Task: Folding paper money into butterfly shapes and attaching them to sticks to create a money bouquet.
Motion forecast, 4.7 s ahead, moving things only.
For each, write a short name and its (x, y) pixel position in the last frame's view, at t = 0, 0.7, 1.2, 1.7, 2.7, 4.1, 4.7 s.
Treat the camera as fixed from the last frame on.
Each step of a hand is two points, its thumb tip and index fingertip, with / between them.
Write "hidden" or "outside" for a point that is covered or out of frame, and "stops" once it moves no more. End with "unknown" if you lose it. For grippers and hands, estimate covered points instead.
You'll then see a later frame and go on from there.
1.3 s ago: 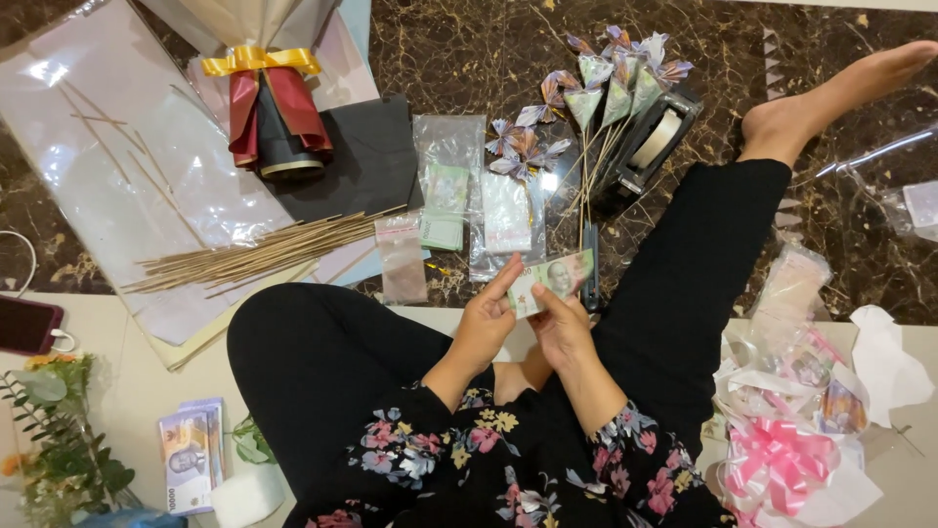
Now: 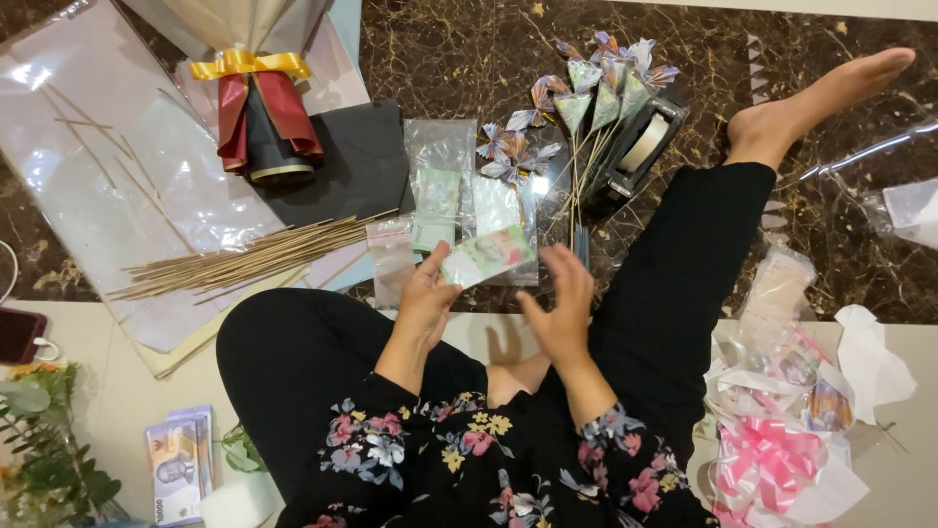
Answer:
green banknote: (485, 257) (493, 299) (506, 291) (554, 250) stops
left hand: (462, 291)/(441, 247) (496, 284)/(492, 285) (481, 307)/(485, 297) (466, 295)/(454, 279) (464, 312)/(465, 276) (364, 243)/(359, 222) (328, 225)/(336, 227)
right hand: (512, 294)/(540, 252) (502, 297)/(515, 271) (532, 296)/(522, 294) (558, 286)/(581, 268) (536, 291)/(559, 271) (535, 292)/(548, 272) (528, 306)/(535, 286)

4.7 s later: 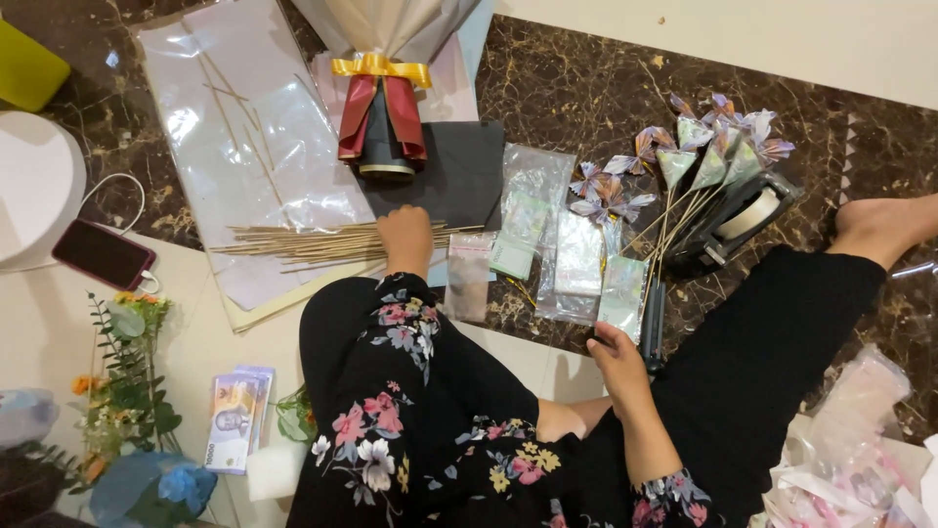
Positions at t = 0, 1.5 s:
left hand: (411, 223)/(417, 227) (578, 317)/(574, 297)
right hand: (589, 343)/(599, 325) (570, 345)/(565, 337)

